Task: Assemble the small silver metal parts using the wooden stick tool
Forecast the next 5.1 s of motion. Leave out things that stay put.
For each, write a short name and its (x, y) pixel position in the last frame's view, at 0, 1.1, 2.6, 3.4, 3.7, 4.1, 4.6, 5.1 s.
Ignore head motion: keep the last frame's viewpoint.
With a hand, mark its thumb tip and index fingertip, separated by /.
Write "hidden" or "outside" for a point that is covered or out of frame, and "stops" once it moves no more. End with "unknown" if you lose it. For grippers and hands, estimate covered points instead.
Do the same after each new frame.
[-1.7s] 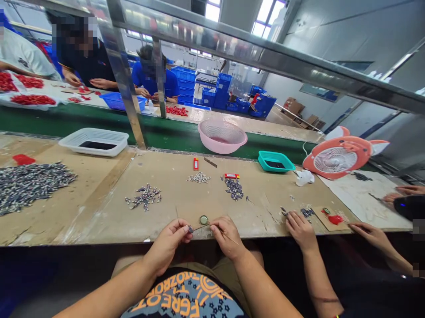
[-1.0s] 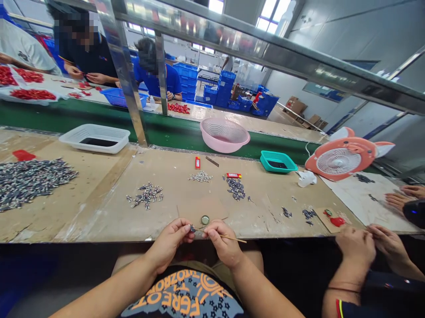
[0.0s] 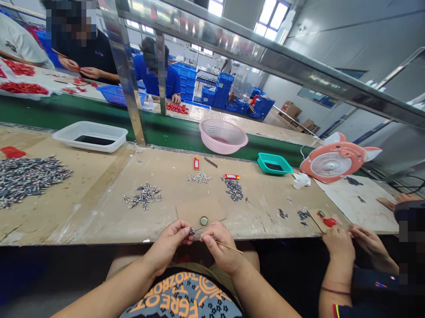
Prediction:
thin wooden stick: (222, 244) (222, 236) (209, 187) (209, 187) (206, 185) (203, 184) (208, 187) (206, 197)
small dark gray part: (191, 231) (192, 232) (190, 232) (190, 233) (190, 233) (189, 233) (187, 230) (180, 226)
left hand: (191, 227)/(191, 231) (191, 228)/(191, 232) (189, 227)/(189, 232) (189, 228)/(188, 231) (189, 228)/(188, 231) (189, 227)/(188, 231) (186, 226)/(186, 230) (178, 222)/(179, 225)
right hand: (206, 238)/(202, 244) (208, 231)/(204, 240) (207, 182)/(206, 182) (208, 180)/(206, 180) (205, 180)/(205, 181) (202, 179)/(203, 179) (205, 180)/(205, 182) (202, 193)/(201, 193)

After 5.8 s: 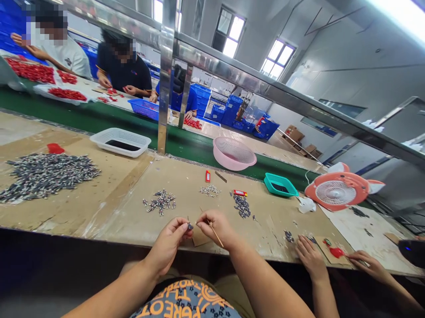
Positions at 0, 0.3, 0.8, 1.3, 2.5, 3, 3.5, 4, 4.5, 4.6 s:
thin wooden stick: (216, 234) (213, 241) (211, 242) (229, 246) (247, 238) (241, 219) (241, 214) (244, 253) (246, 260) (245, 256)
small dark gray part: (190, 227) (192, 229) (195, 233) (196, 242) hidden hidden hidden hidden hidden hidden
small silver metal piece: (197, 223) (195, 228) (196, 231) (199, 243) hidden hidden hidden hidden hidden hidden
small dark gray part: hidden hidden hidden hidden hidden hidden hidden (227, 246) (209, 238) (206, 234)
left hand: (189, 224)/(189, 225) (191, 227)/(192, 228) (195, 234)/(195, 233) (195, 235)/(191, 221) (178, 217)/(178, 214) (178, 215)/(180, 207) (183, 245)/(189, 235) (217, 253)/(218, 241) (209, 238)/(208, 234) (205, 235)/(205, 233)
right hand: (199, 223)/(198, 224) (198, 230)/(198, 232) (199, 235)/(200, 236) (214, 233)/(215, 232) (240, 225)/(235, 223) (240, 214)/(241, 213) (242, 210)/(241, 209) (232, 245)/(231, 247) (229, 241)/(225, 234) (231, 241)/(225, 234)

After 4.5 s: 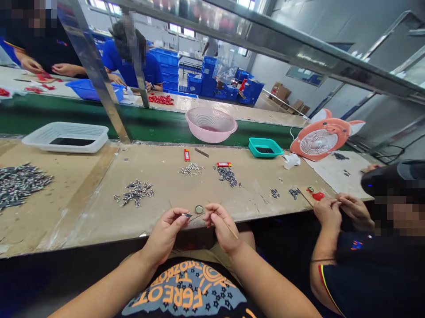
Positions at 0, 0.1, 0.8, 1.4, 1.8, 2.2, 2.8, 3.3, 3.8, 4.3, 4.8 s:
thin wooden stick: (228, 226) (228, 223) (225, 218) (216, 219) (213, 220) (210, 219) (222, 216) (212, 216) (212, 217) (213, 214) (201, 182)
left hand: (187, 216)/(187, 213) (184, 214)/(184, 212) (186, 212)/(189, 214) (185, 212)/(188, 214) stops
right hand: (210, 214)/(206, 208) (213, 213)/(206, 207) (212, 215)/(206, 216) (205, 215)/(197, 218) (203, 217)/(195, 219) (200, 215)/(193, 218) (209, 211)/(205, 215) (201, 213)/(195, 218) (202, 215)/(197, 219) (204, 209)/(197, 213) (197, 176)/(196, 175)

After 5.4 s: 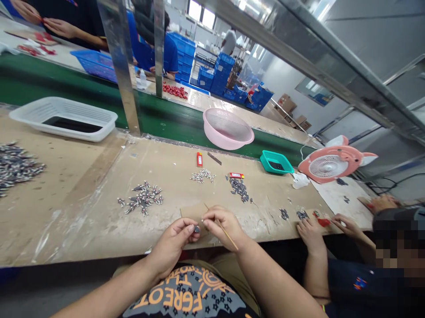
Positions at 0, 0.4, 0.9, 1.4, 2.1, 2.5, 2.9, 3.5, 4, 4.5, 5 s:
thin wooden stick: (224, 231) (227, 249) (231, 257) (229, 268) (231, 276) (229, 272) (226, 261) (224, 260) (225, 265) (246, 242) (248, 209)
small dark gray part: (197, 230) (200, 236) (205, 244) (204, 248) (208, 249) (208, 248) (207, 245) (209, 243) (210, 248) (186, 221) hidden
small silver metal piece: (203, 220) (202, 237) (207, 243) (205, 249) (209, 249) (210, 248) (209, 246) (210, 243) (212, 248) (189, 221) hidden
left hand: (195, 226)/(198, 228) (197, 235)/(200, 233) (203, 246)/(206, 242) (204, 248)/(202, 239) (203, 251)/(206, 247) (201, 251)/(208, 248) (197, 249)/(207, 238) (205, 247)/(208, 243) (206, 250)/(207, 247) (183, 223)/(180, 220) (144, 190)/(140, 190)
right hand: (205, 219)/(202, 220) (207, 239)/(209, 239) (209, 246)/(211, 246) (208, 256)/(209, 253) (213, 255)/(215, 256) (213, 252)/(214, 253) (214, 251)/(214, 250) (213, 248)/(209, 245) (215, 251)/(213, 252) (237, 226)/(236, 221) (246, 204)/(245, 201)

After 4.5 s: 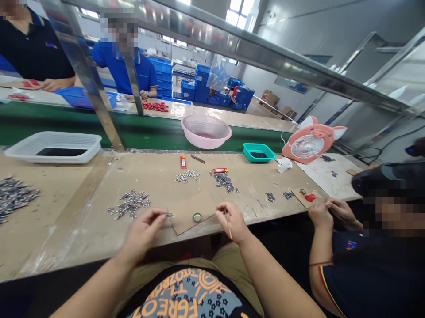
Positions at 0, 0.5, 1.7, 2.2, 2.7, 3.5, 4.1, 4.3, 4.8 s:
thin wooden stick: (228, 225) (234, 199) hidden hidden hidden (211, 287) (215, 266) (202, 222) (221, 228)
small dark gray part: hidden hidden hidden hidden hidden (181, 298) (189, 254) (185, 238) (187, 218)
left hand: (165, 216)/(164, 215) (129, 195)/(126, 196) (142, 265)/(150, 263) (74, 259)/(81, 257) unknown
right hand: (219, 212)/(218, 209) (231, 194)/(230, 192) (230, 189)/(231, 186) unknown

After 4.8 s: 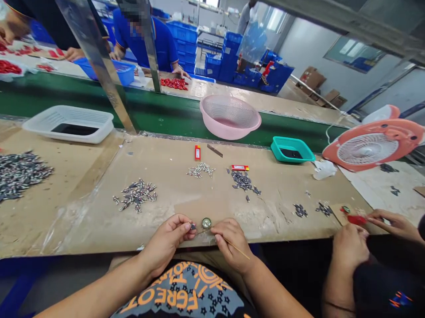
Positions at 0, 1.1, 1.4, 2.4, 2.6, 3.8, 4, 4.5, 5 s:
thin wooden stick: (234, 246) (225, 243) (225, 243) (224, 252) (238, 245) (215, 182) (215, 185) (206, 225) (205, 226)
small dark gray part: (193, 227) (192, 229) (192, 230) (188, 233) (183, 228) (175, 222) (175, 221) (182, 221) (185, 224)
left hand: (193, 225)/(192, 226) (191, 225)/(190, 228) (190, 225)/(190, 230) (187, 227)/(187, 232) (182, 224)/(181, 227) (173, 218)/(175, 220) (174, 217)/(176, 220) (179, 218)/(181, 218) (184, 223)/(186, 224)
right hand: (218, 239)/(210, 234) (211, 240)/(202, 240) (211, 240)/(202, 240) (209, 247)/(198, 247) (218, 224)/(208, 220) (214, 177)/(213, 175) (213, 178)/(212, 177) (194, 223)/(191, 221) (193, 225)/(190, 221)

